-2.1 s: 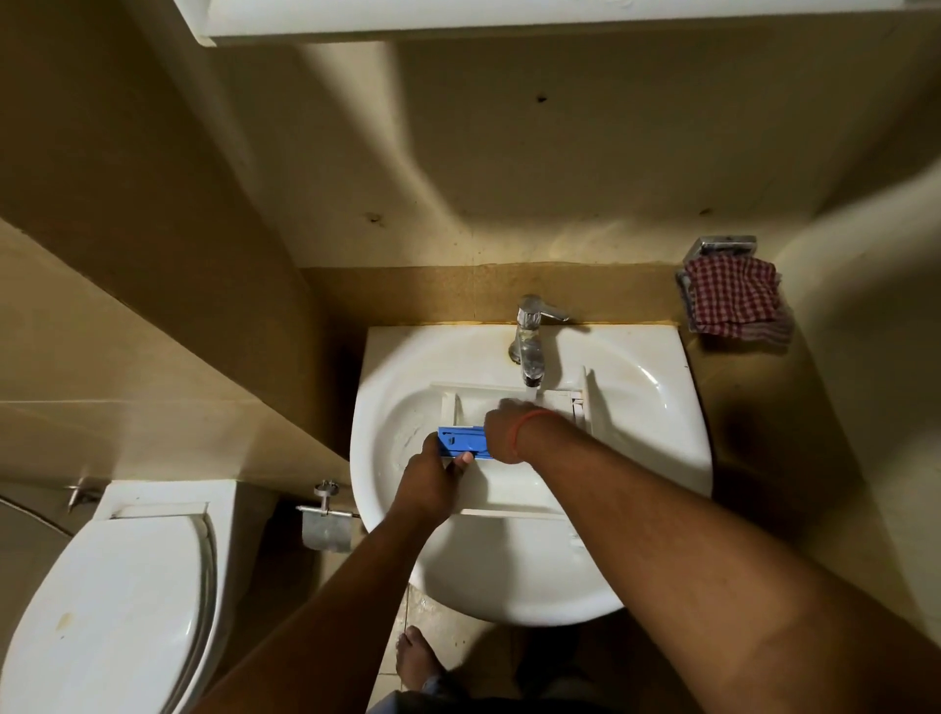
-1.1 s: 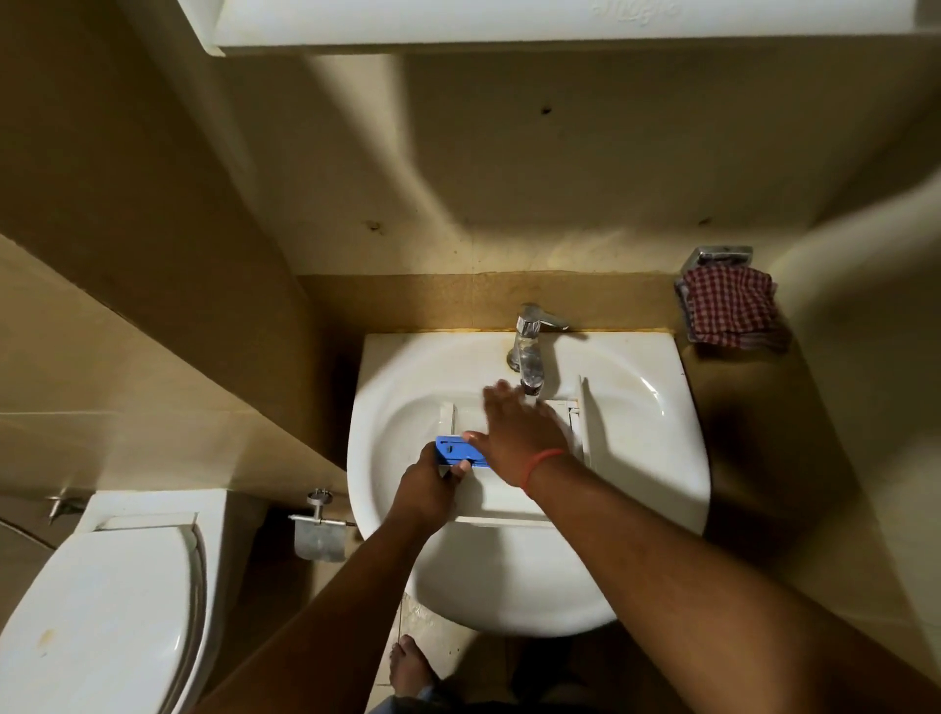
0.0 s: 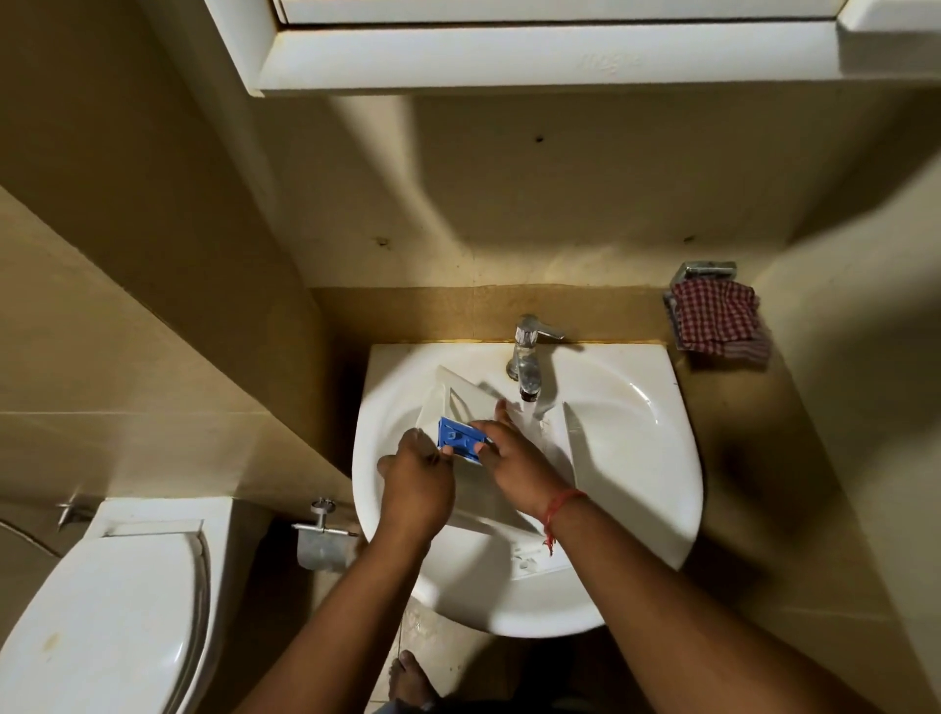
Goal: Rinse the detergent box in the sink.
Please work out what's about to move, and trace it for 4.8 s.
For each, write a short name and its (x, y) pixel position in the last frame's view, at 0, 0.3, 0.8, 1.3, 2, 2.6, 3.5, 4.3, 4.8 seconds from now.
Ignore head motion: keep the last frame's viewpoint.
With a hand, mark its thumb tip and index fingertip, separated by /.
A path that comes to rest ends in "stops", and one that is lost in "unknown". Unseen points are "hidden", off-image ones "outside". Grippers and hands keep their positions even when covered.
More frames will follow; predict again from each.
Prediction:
white detergent drawer with blue insert: (497, 471) (493, 477) (506, 478) (523, 493) (520, 470) (523, 493) (527, 491) (551, 495) (532, 497)
left hand: (444, 446)/(441, 445) (466, 434)/(459, 431) (441, 409)/(445, 422) (488, 376)/(495, 390) (441, 432)/(451, 440) (451, 460)/(463, 462) (458, 465)/(466, 469) (477, 424)/(490, 432) (487, 418)/(504, 418)
right hand: (480, 445)/(468, 424) (482, 426)/(466, 424) (507, 426)/(495, 426) (504, 432)/(498, 428) (572, 432)/(564, 422) (535, 460)/(533, 464) (555, 460)/(540, 459) (644, 492)/(627, 470) (610, 515)/(601, 514)

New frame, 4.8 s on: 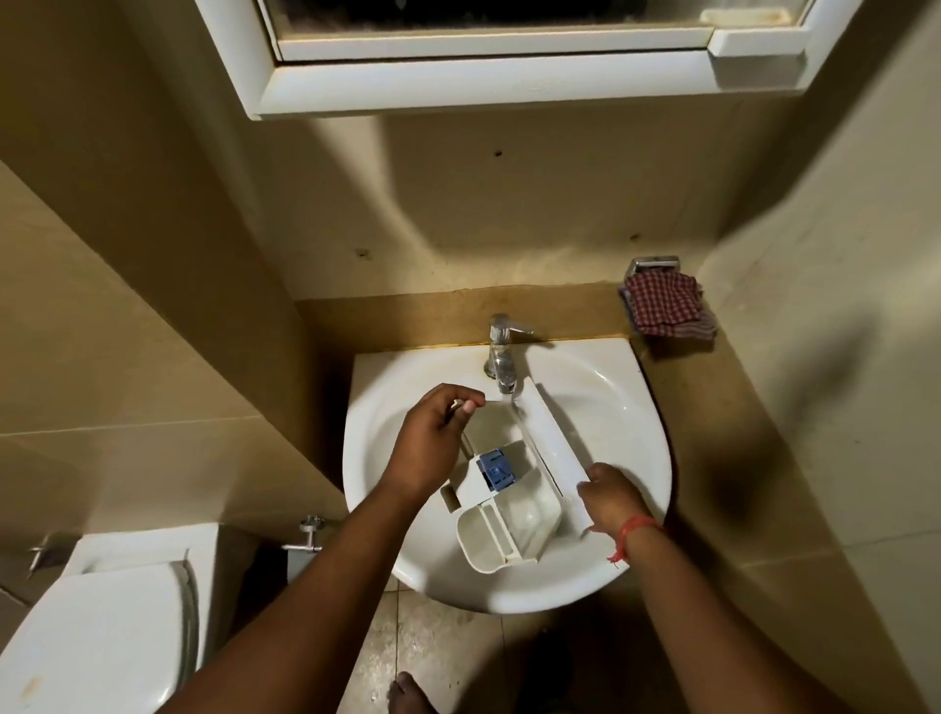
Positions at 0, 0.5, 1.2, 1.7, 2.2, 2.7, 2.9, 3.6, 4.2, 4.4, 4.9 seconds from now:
white detergent drawer with blue insert: (515, 477) (522, 488) (521, 466) (528, 442) (560, 442) (548, 436) (539, 440) (527, 472) (512, 474) (503, 472) (501, 477)
left hand: (468, 403)/(483, 401) (539, 414)/(551, 409) (533, 434)/(493, 395) (536, 469)/(525, 457) (535, 480)/(526, 466) (473, 464)/(480, 457) (460, 460)/(469, 453) (422, 467)/(444, 455) (420, 428)/(433, 453) (437, 448)/(421, 461) (446, 475)/(427, 480)
right hand: (588, 491)/(580, 491) (559, 478)/(558, 482) (523, 471)/(505, 478) (555, 479)/(542, 490) (577, 469)/(555, 462) (587, 474)/(583, 474) (598, 455)/(591, 464) (592, 422)/(575, 432) (592, 465)/(592, 446) (582, 483)/(577, 448) (577, 508)/(569, 461)

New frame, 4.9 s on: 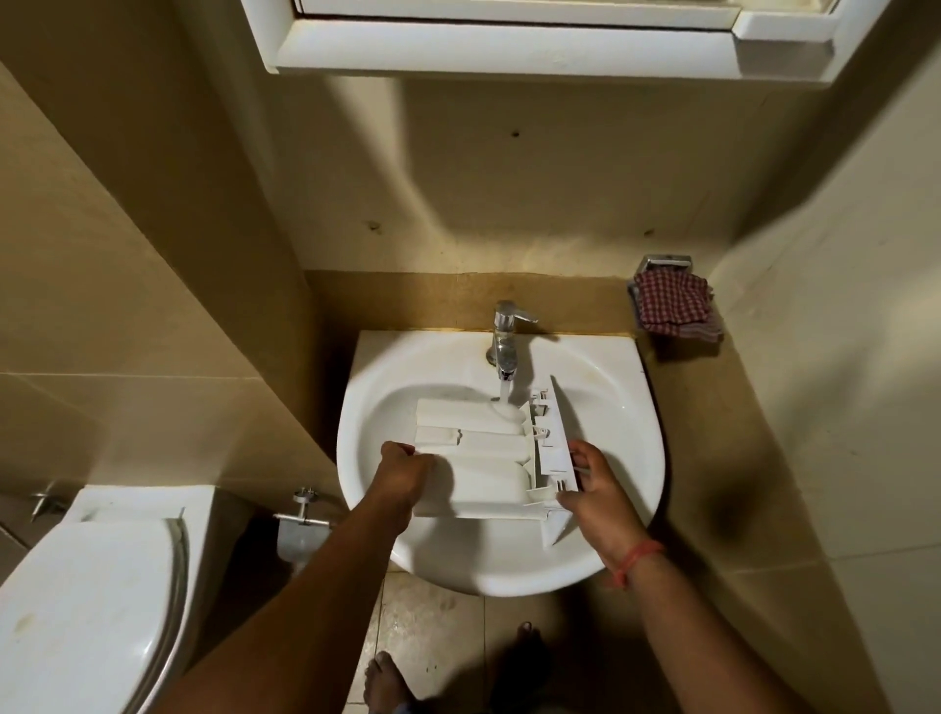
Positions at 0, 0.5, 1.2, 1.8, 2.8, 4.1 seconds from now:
white detergent drawer with blue insert: (491, 461) (498, 451) (498, 449) (490, 454) (487, 457) (513, 460)
left hand: (437, 454)/(418, 458) (451, 431)/(432, 444) (451, 442)/(447, 438) (445, 443)/(436, 444) (439, 439)/(428, 434) (455, 414)/(458, 420)
right hand: (564, 498)/(560, 450) (545, 431)/(542, 397) (491, 408)/(467, 396) (515, 415)/(502, 400) (502, 394)/(492, 379) (582, 441)/(586, 414)

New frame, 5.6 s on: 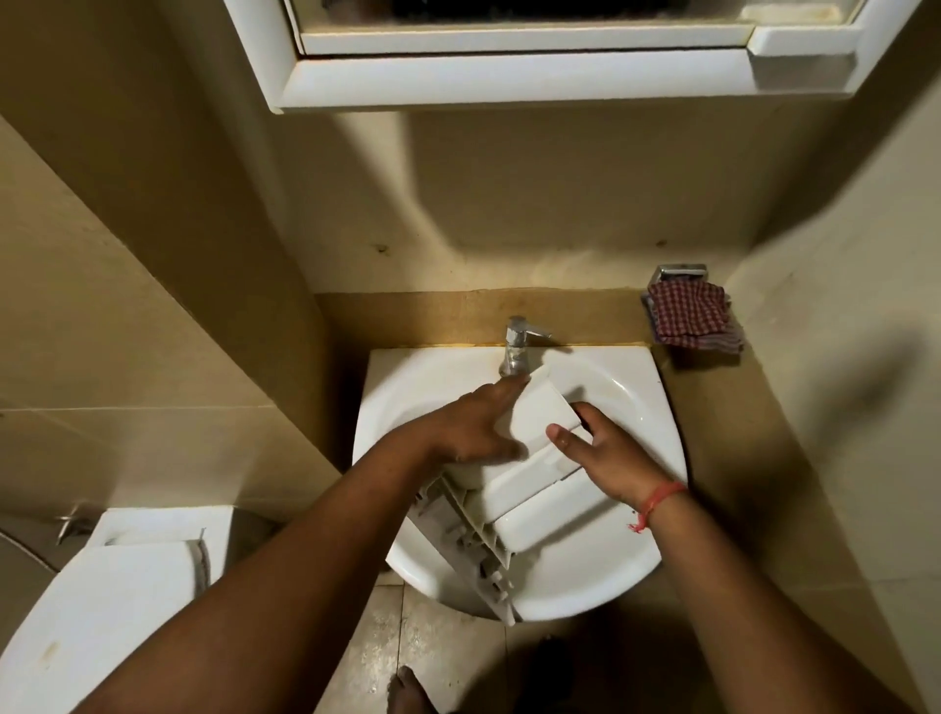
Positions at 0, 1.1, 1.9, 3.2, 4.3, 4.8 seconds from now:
white detergent drawer with blue insert: (507, 486) (521, 463) (526, 466) (534, 465) (533, 464) (488, 449)
left hand: (523, 449)/(525, 378) (457, 452)/(468, 459) (462, 456)/(480, 452) (469, 456)/(485, 445) (487, 446)/(494, 457) (419, 438)/(429, 454)
right hand: (548, 424)/(550, 413) (549, 425)/(567, 405) (531, 431)/(521, 414) (553, 431)/(572, 409) (542, 439)/(574, 361) (490, 419)/(462, 346)

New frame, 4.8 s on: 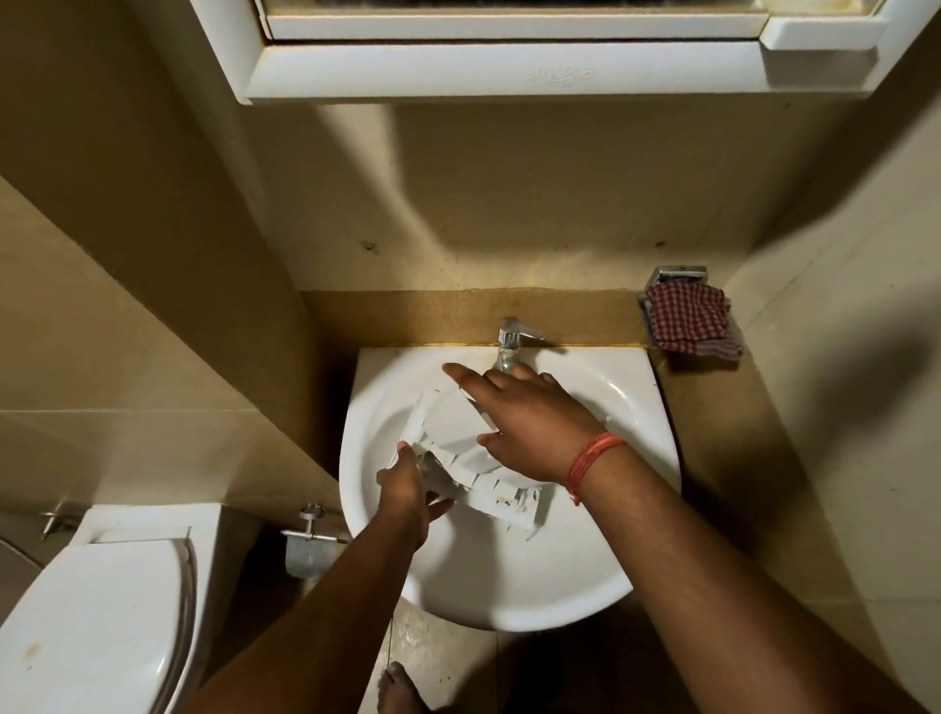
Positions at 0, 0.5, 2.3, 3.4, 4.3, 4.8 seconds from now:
white detergent drawer with blue insert: (478, 456) (454, 449) (466, 434) (446, 428) (479, 414) (497, 407)
chrome tap lever: (523, 331) (523, 331) hidden (507, 340) (503, 340) hidden
left hand: (407, 443)/(418, 459) (373, 443)/(387, 461) (488, 502)/(487, 498) (430, 489)/(400, 479) (399, 421)/(403, 385) (369, 396)/(365, 388)
right hand: (479, 428)/(451, 352) (482, 440)/(428, 373) (526, 364)/(506, 372) (529, 358)/(515, 358) (572, 401)/(567, 393) (594, 437)/(595, 434)

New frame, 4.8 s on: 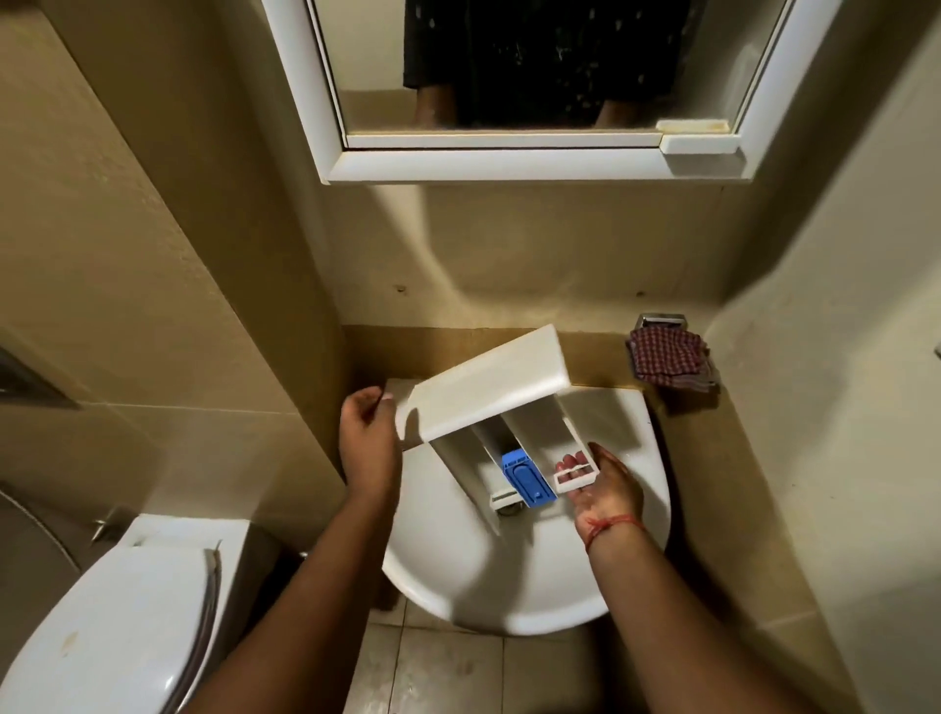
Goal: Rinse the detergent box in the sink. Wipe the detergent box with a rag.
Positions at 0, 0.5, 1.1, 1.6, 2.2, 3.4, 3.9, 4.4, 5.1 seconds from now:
white detergent drawer with blue insert: (497, 424) (496, 421) (506, 405) (508, 400) (500, 412) (501, 395) (492, 410) (487, 406) (427, 440)
red checkered rag: (669, 356) (669, 356) (669, 356) (669, 356) (669, 356) (669, 356) (663, 348) (674, 351) (590, 413)
left hand: (389, 396)/(386, 391) (424, 400)/(421, 396) (432, 385)/(430, 375) (426, 371)/(430, 373) (422, 380)/(423, 374) (413, 370)/(424, 372) (404, 385)/(415, 386) (400, 373)/(410, 374) (327, 412)/(334, 417)
right hand: (582, 455)/(582, 452) (585, 408)/(569, 416) (590, 365)/(586, 361) (601, 351)/(591, 345) (593, 358)/(584, 357) (620, 337)/(634, 330) (662, 370)/(649, 332) (696, 353)/(698, 332) (577, 413)/(584, 391)

